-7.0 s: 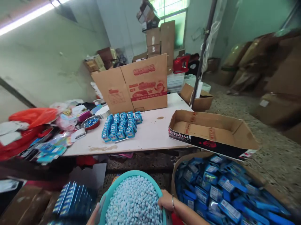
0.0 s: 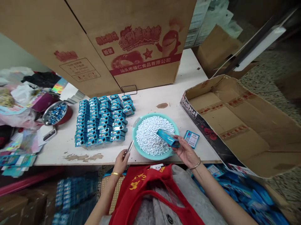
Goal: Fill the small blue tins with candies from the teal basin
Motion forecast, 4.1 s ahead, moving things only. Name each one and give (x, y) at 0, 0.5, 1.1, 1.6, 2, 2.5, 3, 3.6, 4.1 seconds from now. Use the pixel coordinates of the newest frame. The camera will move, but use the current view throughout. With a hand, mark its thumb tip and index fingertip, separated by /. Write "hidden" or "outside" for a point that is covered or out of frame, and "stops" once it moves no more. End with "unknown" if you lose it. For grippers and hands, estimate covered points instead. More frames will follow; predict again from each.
narrow metal scoop: (129, 148) (135, 150) (145, 139) (150, 136) (154, 135) (157, 134) (150, 135) (155, 133) (161, 133)
small blue tin: (168, 138) (181, 149) (178, 158) (171, 139) (163, 139) (162, 139) (168, 143) (171, 139) (164, 135)
left hand: (128, 153)/(128, 151) (132, 155)/(133, 152) (147, 140)/(148, 136) (148, 137)/(149, 133) (149, 138)/(150, 135) (149, 135)/(150, 135) (148, 137)/(149, 136) (149, 136)/(151, 133) (152, 133)/(153, 135)
right hand: (177, 140)/(176, 137) (192, 146)/(189, 145) (187, 155)/(180, 154) (166, 144)/(174, 129) (161, 143)/(164, 130) (156, 143)/(164, 129) (168, 146)/(169, 140) (171, 142)/(170, 134) (168, 141)/(165, 132)

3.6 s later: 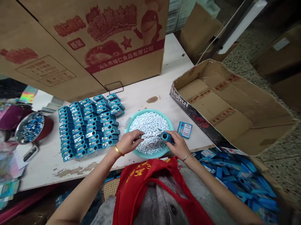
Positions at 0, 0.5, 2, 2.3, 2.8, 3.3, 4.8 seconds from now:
narrow metal scoop: (150, 134) (155, 135) (154, 132) (152, 133) (149, 135) (150, 134) (120, 109)
small blue tin: (166, 137) (159, 134) (159, 133) (160, 133) (171, 131) (166, 131) (121, 114)
left hand: (143, 140)/(145, 136) (146, 137)/(147, 138) (147, 136)/(149, 138) (143, 136)/(144, 137) (147, 138)/(150, 135) (144, 138)/(146, 135) (120, 116)/(118, 113)
right hand: (167, 140)/(165, 133) (164, 140)/(159, 132) (165, 139)/(159, 131) (166, 139)/(161, 130) (171, 136)/(172, 129) (170, 137)/(167, 129) (183, 136)/(182, 124)

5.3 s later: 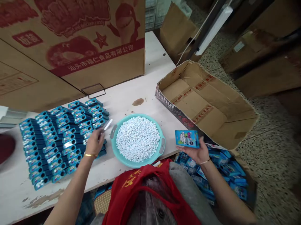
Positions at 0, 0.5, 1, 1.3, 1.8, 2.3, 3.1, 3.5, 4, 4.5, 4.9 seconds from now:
narrow metal scoop: (107, 126) (135, 151) (137, 144) (136, 146) (145, 143) (123, 145) (139, 148) (148, 146) (125, 142) (139, 144) (145, 147)
small blue tin: (187, 139) (176, 151) (167, 146) (162, 143) (152, 143) (156, 141) (159, 142) (153, 144) (160, 141) (163, 141) (152, 143)
left hand: (106, 136)/(105, 132) (135, 155)/(136, 153) (137, 147)/(138, 142) (134, 150)/(134, 145) (135, 151)/(141, 142) (119, 151)/(119, 149) (133, 154)/(134, 149) (138, 152)/(140, 149) (121, 146)/(123, 145) (135, 149)/(136, 144) (136, 151)/(138, 147)
right hand: (197, 138)/(182, 132) (188, 147)/(172, 145) (165, 152)/(167, 143) (162, 147)/(162, 139) (157, 147)/(152, 140) (159, 146)/(157, 137) (163, 145)/(160, 138) (157, 148)/(151, 140) (163, 146)/(160, 137) (163, 146)/(164, 138) (158, 146)/(153, 139)

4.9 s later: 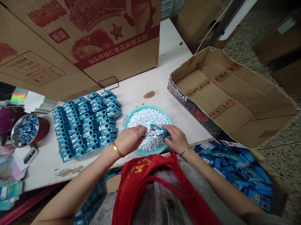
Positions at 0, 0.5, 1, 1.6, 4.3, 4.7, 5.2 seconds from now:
narrow metal scoop: (152, 133) (138, 128) (145, 132) (152, 133) hidden (139, 140) (144, 137)
small blue tin: (159, 131) (161, 131) (172, 128) (158, 131) hidden (119, 115) (119, 115)
small blue tin: hidden hidden hidden hidden (215, 153) (195, 141) (181, 138)
left hand: (143, 136)/(146, 133) (130, 134)/(131, 133) (146, 135)/(147, 132) (142, 138)/(143, 136) unknown
right hand: (166, 135)/(161, 127) (166, 135)/(162, 126) (169, 133)/(172, 125) (165, 136)/(159, 128) (215, 157)/(218, 155) (199, 142)/(196, 140) (188, 135)/(189, 133)

